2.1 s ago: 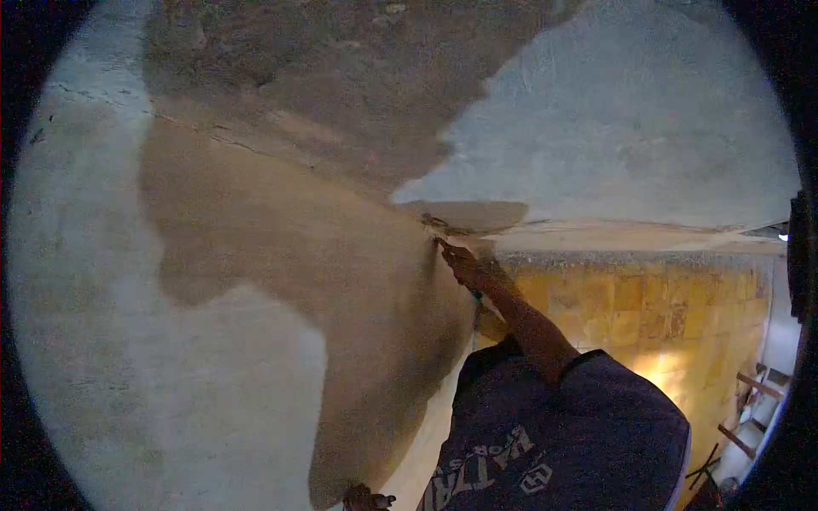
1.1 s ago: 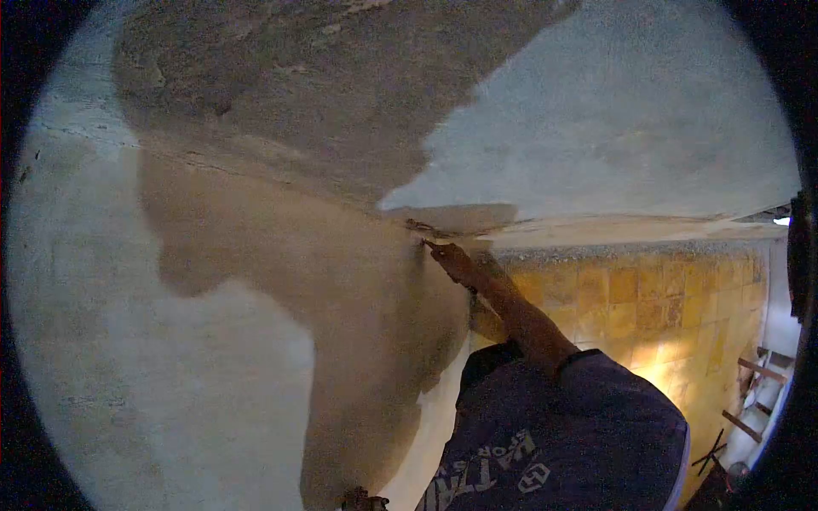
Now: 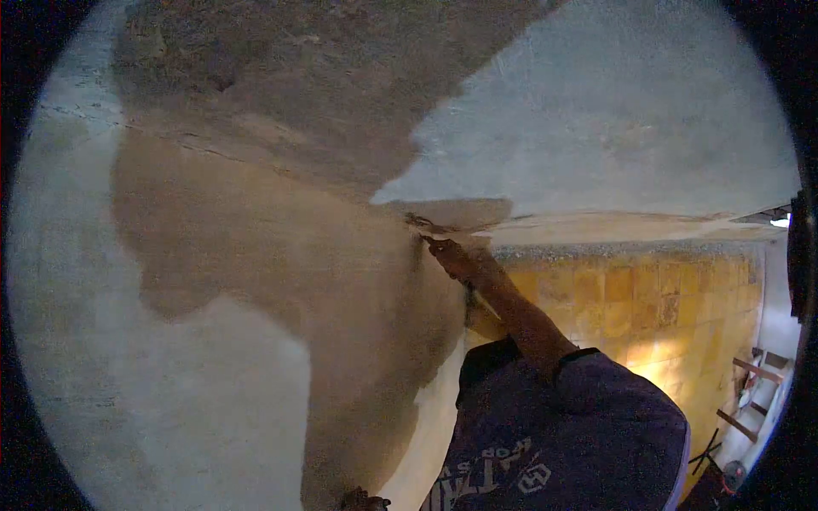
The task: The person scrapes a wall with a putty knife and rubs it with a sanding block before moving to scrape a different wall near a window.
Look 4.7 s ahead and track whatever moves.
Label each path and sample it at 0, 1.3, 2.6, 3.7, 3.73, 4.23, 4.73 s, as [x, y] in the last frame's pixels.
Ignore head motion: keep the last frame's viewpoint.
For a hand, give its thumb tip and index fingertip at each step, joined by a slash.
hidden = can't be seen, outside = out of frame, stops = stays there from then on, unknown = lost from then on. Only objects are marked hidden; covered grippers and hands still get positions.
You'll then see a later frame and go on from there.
left hand: [380, 500]/[363, 496] [383, 501]/[355, 491] [371, 489]/[347, 489] [382, 502]/outside [380, 499]/outside [382, 487]/[359, 488] [380, 478]/[357, 478]
right hand: [427, 251]/[429, 257] [423, 253]/[414, 243] [423, 251]/[420, 251] [443, 264]/[438, 250] [437, 263]/[434, 250] [428, 250]/[428, 247] [421, 260]/[418, 244]

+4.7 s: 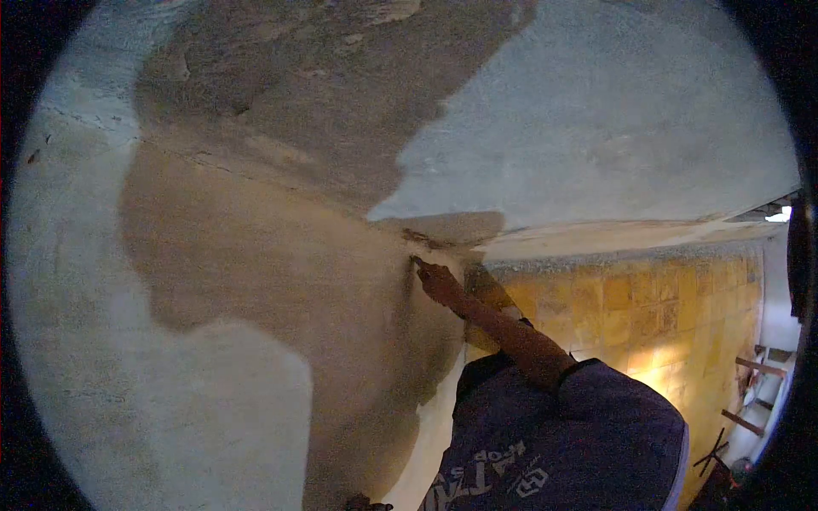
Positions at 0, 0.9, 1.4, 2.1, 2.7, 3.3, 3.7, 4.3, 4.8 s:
putty knife: [424, 270] [438, 296] [585, 400] [640, 415] [688, 360] [701, 286] [710, 250] [721, 242] [725, 239]
folded sandpaper block: [383, 507] outside outside [547, 466] [575, 457] [606, 308] [682, 264] [684, 225] [658, 215]
left hand: [380, 488]/[357, 488] [384, 507]/[360, 509] outside [561, 462]/[555, 453] [579, 455]/[579, 434] [616, 307]/[609, 288] [690, 236]/[692, 236] [686, 195]/[689, 193] [649, 201]/[670, 202]
right hand: [417, 277]/[414, 261] [429, 299]/[426, 285] [589, 391]/[579, 391] [638, 420]/[636, 411] [686, 364]/[685, 355] [708, 284]/[699, 272] [714, 247]/[705, 238] [724, 242]/[719, 230] [733, 234]/[724, 227]

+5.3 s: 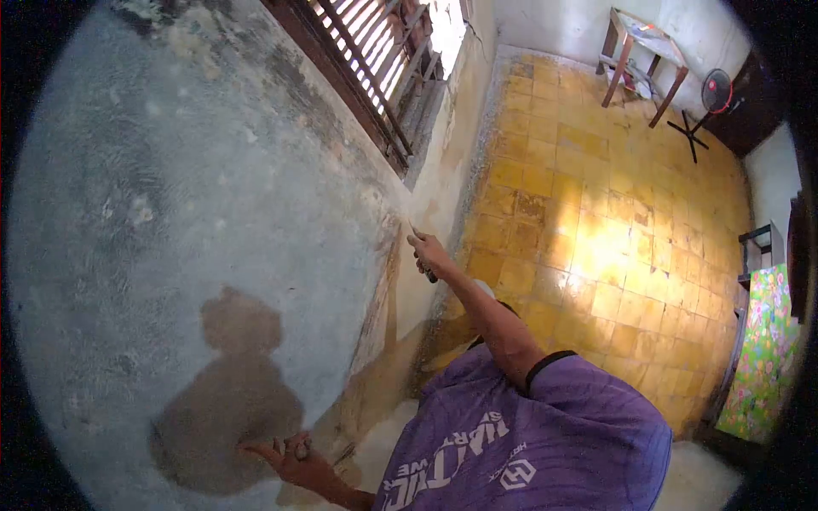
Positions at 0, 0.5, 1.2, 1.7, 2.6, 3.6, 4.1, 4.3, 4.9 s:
putty knife: [419, 244] [424, 322] [432, 306] [436, 268] [492, 148] [460, 121] [462, 121] [461, 108] [466, 81]
folded sandpaper block: [302, 448] [341, 481] [375, 491] [421, 421] [424, 195] [447, 89] hidden hidden hidden
left hand: [287, 445]/[296, 433] [335, 469]/[342, 463] [372, 478]/[360, 461] [420, 392]/[412, 377] [425, 177]/[429, 184] [440, 85]/[435, 90] [423, 99]/[421, 103] [421, 105]/[422, 106] [418, 111]/[416, 114]
right hand: [409, 238]/[412, 235] [427, 334]/[426, 322] [430, 307]/[428, 307] [435, 274]/[433, 268] [487, 147]/[486, 146] [462, 118]/[457, 123] [461, 120]/[458, 124] [462, 110]/[462, 115] [467, 80]/[464, 87]

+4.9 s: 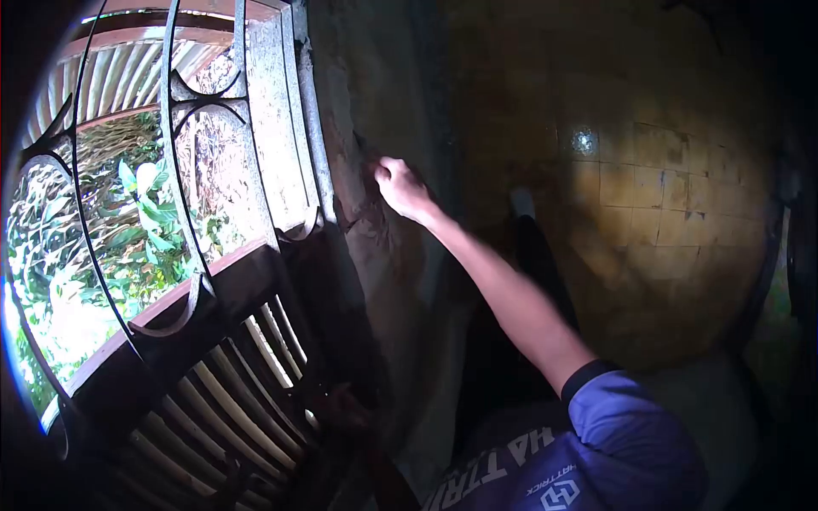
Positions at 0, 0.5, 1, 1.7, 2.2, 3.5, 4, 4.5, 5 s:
putty knife: [374, 162] [371, 161] [376, 179] [407, 203] [529, 236] [462, 42] outside outside outside
folded sandpaper block: hidden hidden hidden hidden hidden [656, 273] [672, 103] [666, 50] outside
left hand: [344, 391]/[344, 387] [344, 389]/[346, 385] [343, 388]/[341, 385] [346, 387]/[340, 381] [429, 388]/[417, 383] [638, 253]/[621, 251] [669, 108]/[667, 97] [663, 48]/[662, 39] outside
right hand: [375, 169]/[377, 178] [375, 163]/[374, 165] [383, 184]/[386, 188] [418, 211]/[418, 209] [540, 257]/[543, 244] [481, 34]/[465, 34] outside outside outside/[340, 4]

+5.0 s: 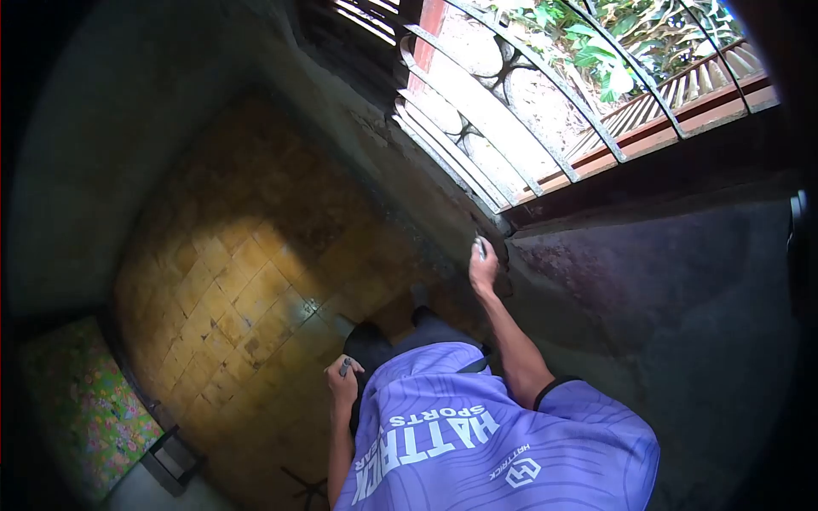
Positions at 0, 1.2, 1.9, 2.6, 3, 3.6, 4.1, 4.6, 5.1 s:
putty knife: [481, 245] [447, 275] [378, 193] [370, 195] [414, 202] [406, 286] [438, 372] [481, 385] [524, 395]
folded sandpaper block: [345, 367] [301, 346] [354, 347] [381, 338] [379, 334] [324, 336] [330, 335] [345, 326] [365, 314]
left hand: [347, 365]/[352, 370] [312, 348]/[309, 340] [365, 347]/[361, 346] [389, 336]/[387, 337] [388, 332]/[386, 331] [339, 335]/[334, 332] [328, 322]/[327, 320] unknown
right hand: [477, 245]/[481, 239] [446, 291]/[452, 282] [372, 207]/[374, 197] [372, 199]/[367, 187] [414, 215]/[410, 205] [417, 290]/[421, 292] [431, 382]/[431, 378] unknown

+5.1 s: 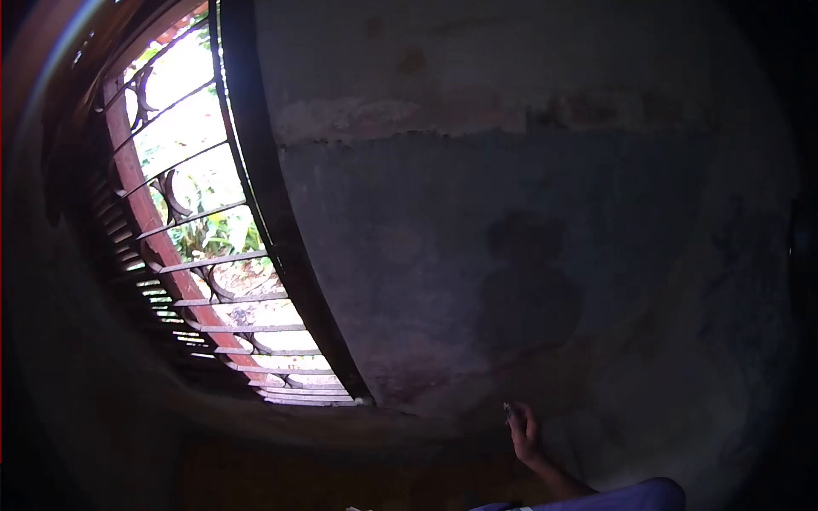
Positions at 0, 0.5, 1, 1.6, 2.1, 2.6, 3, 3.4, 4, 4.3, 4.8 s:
putty knife: [473, 462] [505, 431] [338, 258] [286, 209] [435, 484] [531, 477] [520, 478] [506, 479] [488, 222] [480, 205] [482, 207]
folded sandpaper block: outside [330, 489] [300, 492] [275, 479] [309, 453] [349, 360] [375, 302] [416, 208] [397, 218] stops

